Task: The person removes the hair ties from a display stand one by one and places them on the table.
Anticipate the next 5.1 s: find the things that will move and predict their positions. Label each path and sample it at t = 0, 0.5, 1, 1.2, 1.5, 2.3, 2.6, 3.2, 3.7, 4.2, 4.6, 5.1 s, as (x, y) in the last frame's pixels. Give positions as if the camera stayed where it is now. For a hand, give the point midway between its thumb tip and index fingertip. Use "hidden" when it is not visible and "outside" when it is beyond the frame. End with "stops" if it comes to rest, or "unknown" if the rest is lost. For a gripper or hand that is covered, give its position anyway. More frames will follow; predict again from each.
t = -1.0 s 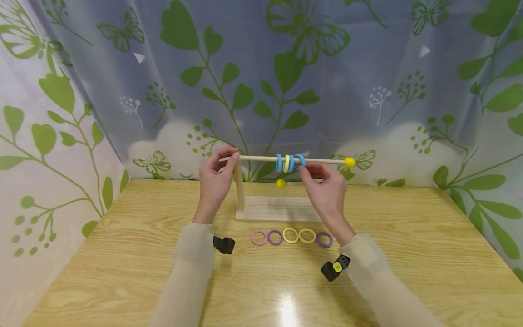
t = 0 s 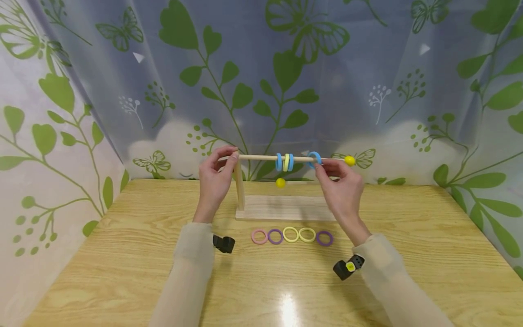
blue hair tie: (315, 160) (323, 161) (329, 162) (333, 161) (339, 161) (352, 161) (357, 163) (362, 172) (361, 182) (356, 196) (353, 206) (353, 219)
right hand: (314, 163) (322, 164) (329, 165) (333, 164) (337, 164) (349, 165) (354, 166) (362, 173) (362, 183) (358, 195) (357, 204) (355, 215)

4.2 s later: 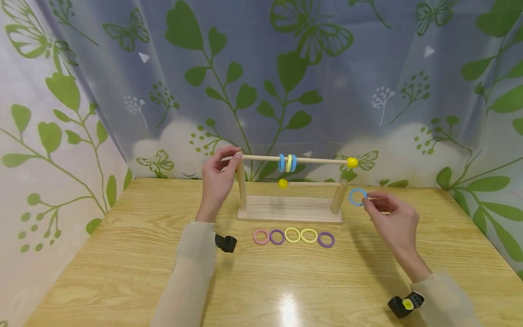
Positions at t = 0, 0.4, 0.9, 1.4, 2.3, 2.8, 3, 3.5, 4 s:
blue hair tie: (359, 197) (356, 208) (354, 220) (350, 233) (344, 239) stops
right hand: (361, 197) (359, 206) (357, 217) (352, 225) (345, 232) (345, 229) (345, 225) (338, 219) (328, 211)

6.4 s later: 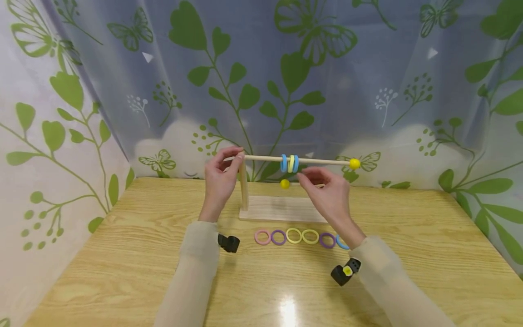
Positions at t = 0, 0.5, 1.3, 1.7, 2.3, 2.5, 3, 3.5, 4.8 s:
blue hair tie: (296, 163) (296, 162) (298, 162) (302, 162) (309, 161) (312, 161) (319, 161) (328, 161) (346, 164)
right hand: (298, 174) (292, 169) (296, 167) (300, 166) (307, 166) (310, 166) (317, 165) (326, 166) (341, 169)

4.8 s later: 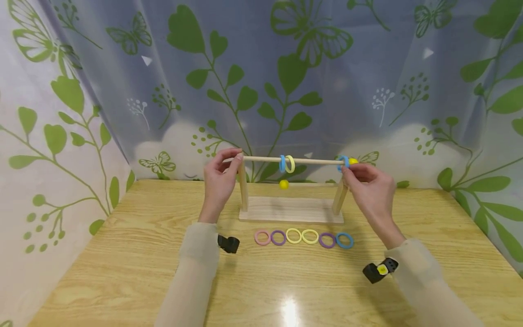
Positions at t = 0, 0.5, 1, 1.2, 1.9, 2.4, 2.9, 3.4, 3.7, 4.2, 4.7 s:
blue hair tie: (344, 163) (349, 165) (359, 164) (361, 166) (362, 177) (355, 187) (348, 195) (340, 203) (335, 207) (326, 213) (316, 221)
right hand: (339, 168) (345, 170) (352, 170) (355, 171) (359, 182) (354, 191) (348, 197) (342, 201) (338, 205) (328, 210) (320, 217)

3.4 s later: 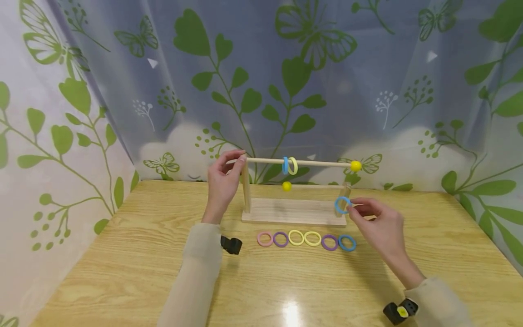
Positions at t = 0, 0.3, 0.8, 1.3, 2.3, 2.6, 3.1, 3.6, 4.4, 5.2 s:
blue hair tie: (343, 205) (338, 209) (328, 215) (319, 223) (305, 237) (298, 245) (292, 252) (287, 256) (277, 255) (276, 256)
right hand: (345, 203) (341, 207) (331, 212) (323, 219) (308, 230) (302, 238) (295, 243) (290, 245) (280, 245) (284, 235)

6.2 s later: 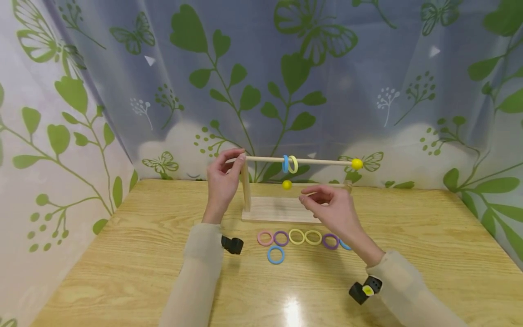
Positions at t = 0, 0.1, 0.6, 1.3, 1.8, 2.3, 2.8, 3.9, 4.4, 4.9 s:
pale yellow hair tie: (293, 164) (293, 164) (293, 164) (293, 164) (293, 164) (293, 163) (294, 163) (303, 163) (308, 162) (313, 162)
right hand: (298, 195) (299, 193) (301, 187) (297, 176) (294, 173) (293, 170) (294, 169) (302, 169) (306, 168) (309, 169)

